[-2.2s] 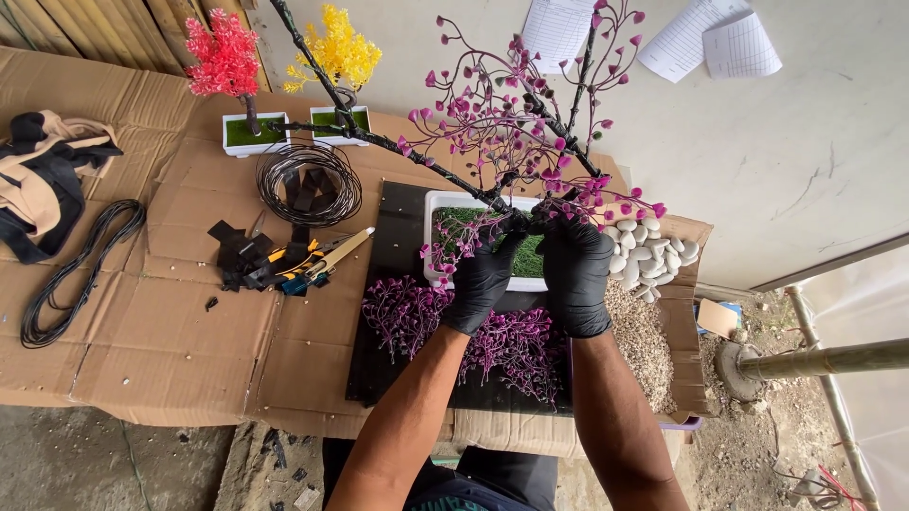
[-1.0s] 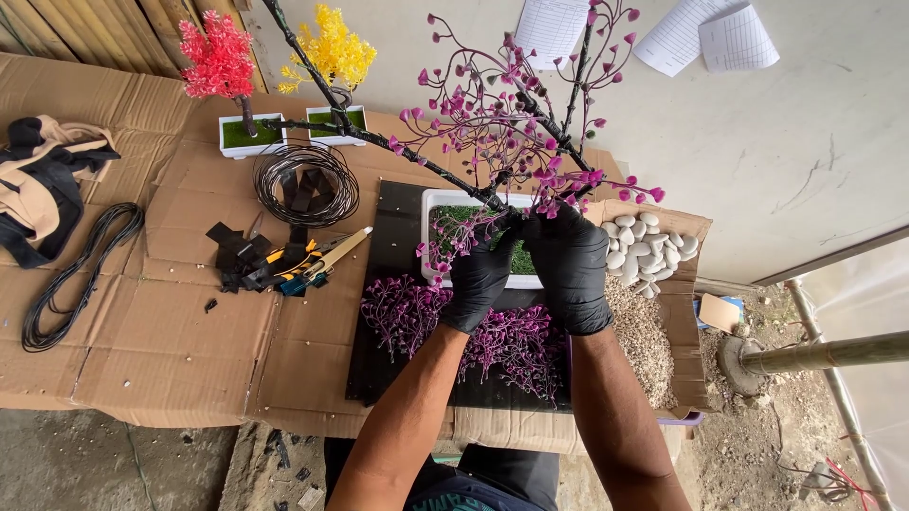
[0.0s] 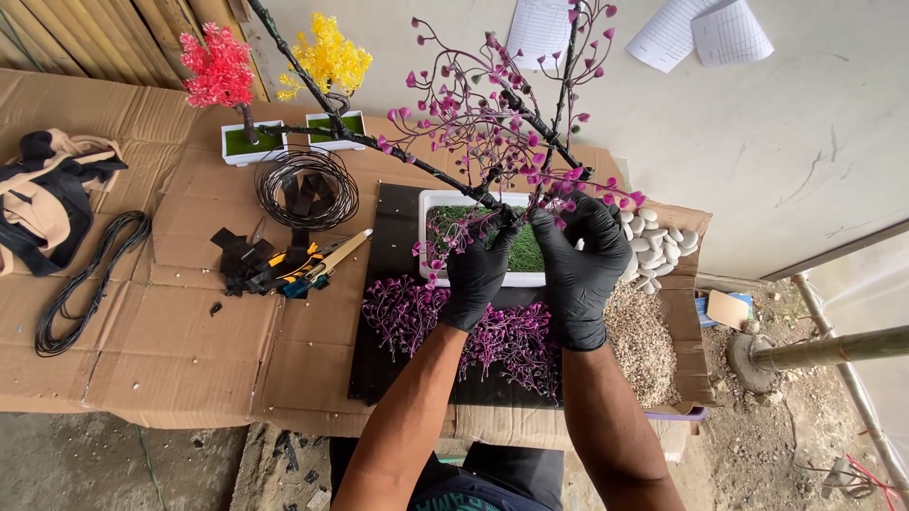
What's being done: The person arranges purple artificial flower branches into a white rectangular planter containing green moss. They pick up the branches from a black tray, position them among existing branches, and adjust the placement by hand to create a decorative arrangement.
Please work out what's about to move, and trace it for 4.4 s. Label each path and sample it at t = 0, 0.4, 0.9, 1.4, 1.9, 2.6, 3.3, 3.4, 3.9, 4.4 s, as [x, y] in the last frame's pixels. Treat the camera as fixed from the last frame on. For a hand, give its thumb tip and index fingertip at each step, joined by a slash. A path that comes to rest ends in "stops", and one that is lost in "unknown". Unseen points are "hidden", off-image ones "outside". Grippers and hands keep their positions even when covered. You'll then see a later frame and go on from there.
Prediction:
left hand: [518, 232]/[506, 226] [514, 235]/[502, 226] [514, 234]/[504, 225] [518, 231]/[506, 223] [520, 256]/[512, 231] [371, 343]/[367, 331] [367, 346]/[368, 336] stops
right hand: [534, 214]/[563, 202] [527, 199]/[543, 196] [531, 215]/[553, 194] [550, 236]/[556, 215] [553, 391]/[554, 374] [602, 424]/[601, 417] [592, 434]/[589, 439] [592, 435]/[589, 438] [592, 435]/[586, 432] [591, 432]/[586, 426]

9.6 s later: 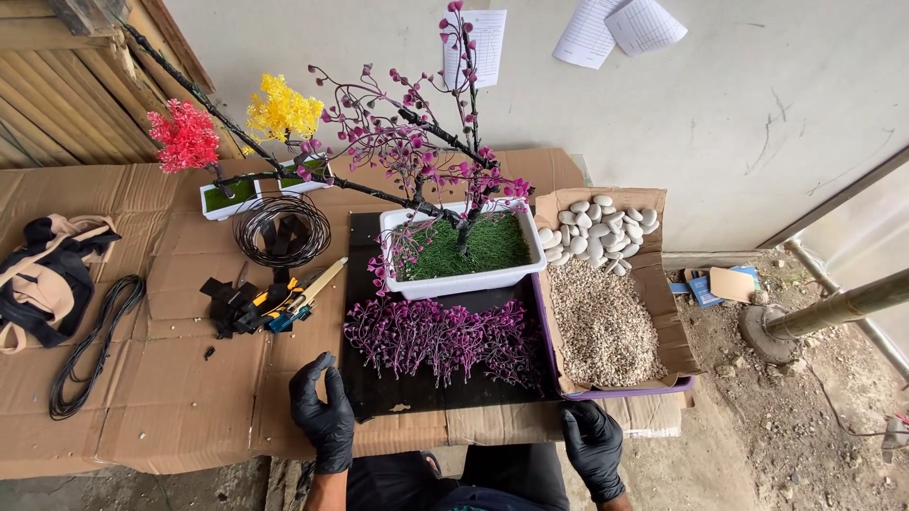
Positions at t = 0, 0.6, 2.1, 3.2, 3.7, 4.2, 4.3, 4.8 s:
left hand: [329, 368]/[329, 358] [328, 369]/[327, 358] [328, 369]/[328, 357] [332, 366]/[330, 353] [330, 365]/[329, 352] [326, 370]/[328, 357] [336, 377]/[337, 364] [455, 399]/[447, 370]

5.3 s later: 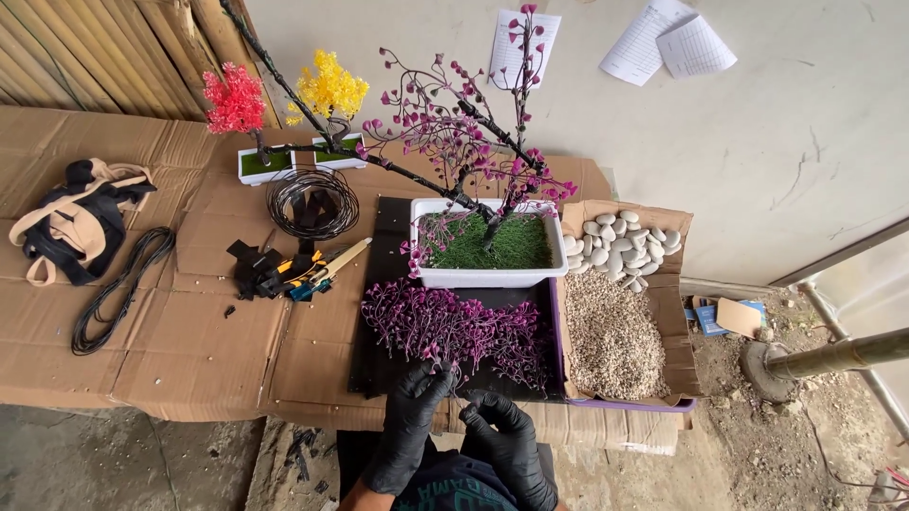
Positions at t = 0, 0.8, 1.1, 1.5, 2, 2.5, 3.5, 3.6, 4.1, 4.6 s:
purple artificial flower sprig: hidden [472, 341] [473, 332] [486, 343] [501, 329] [538, 330] [575, 308] [577, 312] [586, 285] [638, 245]
left hand: [449, 376]/[450, 363] [473, 358]/[474, 347] [479, 352]/[479, 347] [485, 354]/[486, 358] [509, 353]/[512, 351] [521, 354]/[524, 349] [529, 327]/[530, 320] [519, 324]/[521, 317] [526, 313]/[527, 307] [503, 268]/[502, 255]
right hand: [464, 416]/[469, 400] [488, 357]/[491, 341] [484, 351]/[492, 338] [484, 374]/[495, 365] [501, 369]/[504, 362] [528, 360]/[531, 344] [537, 315]/[533, 312] [537, 314]/[533, 305] [531, 313]/[540, 308] [561, 255]/[566, 265]

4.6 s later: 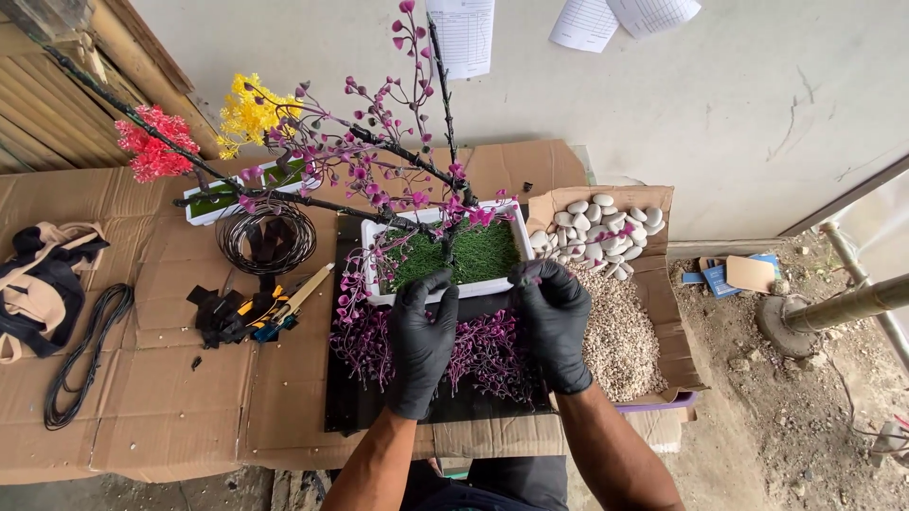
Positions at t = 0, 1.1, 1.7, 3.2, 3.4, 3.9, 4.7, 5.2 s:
purple artificial flower sprig: [594, 247] [576, 180] [578, 178] [553, 177] [553, 171] [556, 197] [557, 212] [555, 224]
left hand: [455, 287]/[451, 274] [455, 257]/[448, 251] [452, 256]/[444, 253] stops
right hand: [512, 268]/[518, 278] [493, 196]/[505, 194] [492, 190]/[507, 188] [485, 193]/[497, 184] [485, 192]/[497, 183] [486, 192]/[502, 179] [476, 205]/[495, 196] [346, 453]/[368, 475]

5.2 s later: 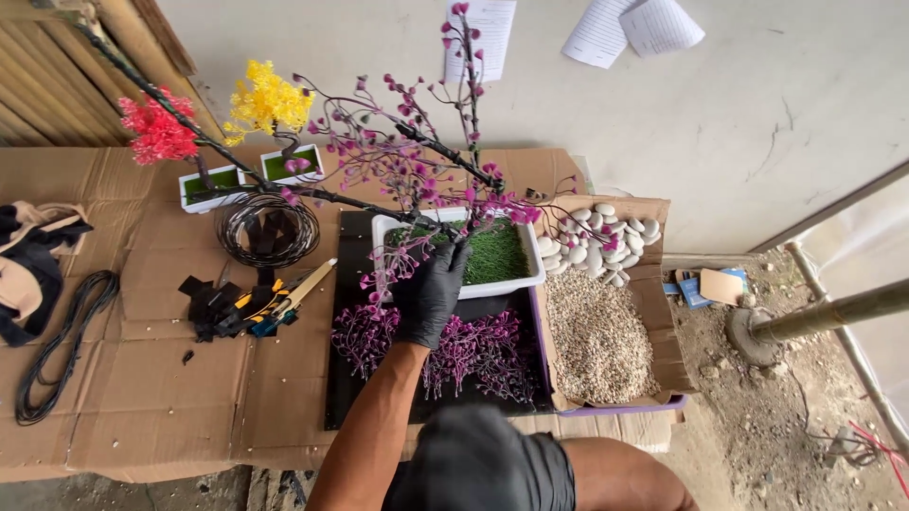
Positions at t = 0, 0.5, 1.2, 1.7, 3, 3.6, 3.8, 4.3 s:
purple artificial flower sprig: hidden hidden hidden [487, 335] [492, 286] [485, 286] [484, 283] [503, 280]
left hand: [469, 252]/[460, 253] [471, 253]/[458, 259] [468, 260]/[459, 265] [464, 261]/[458, 261] [458, 266]/[452, 261] [469, 274]/[473, 269] [472, 273]/[474, 268] [465, 290]/[466, 280]

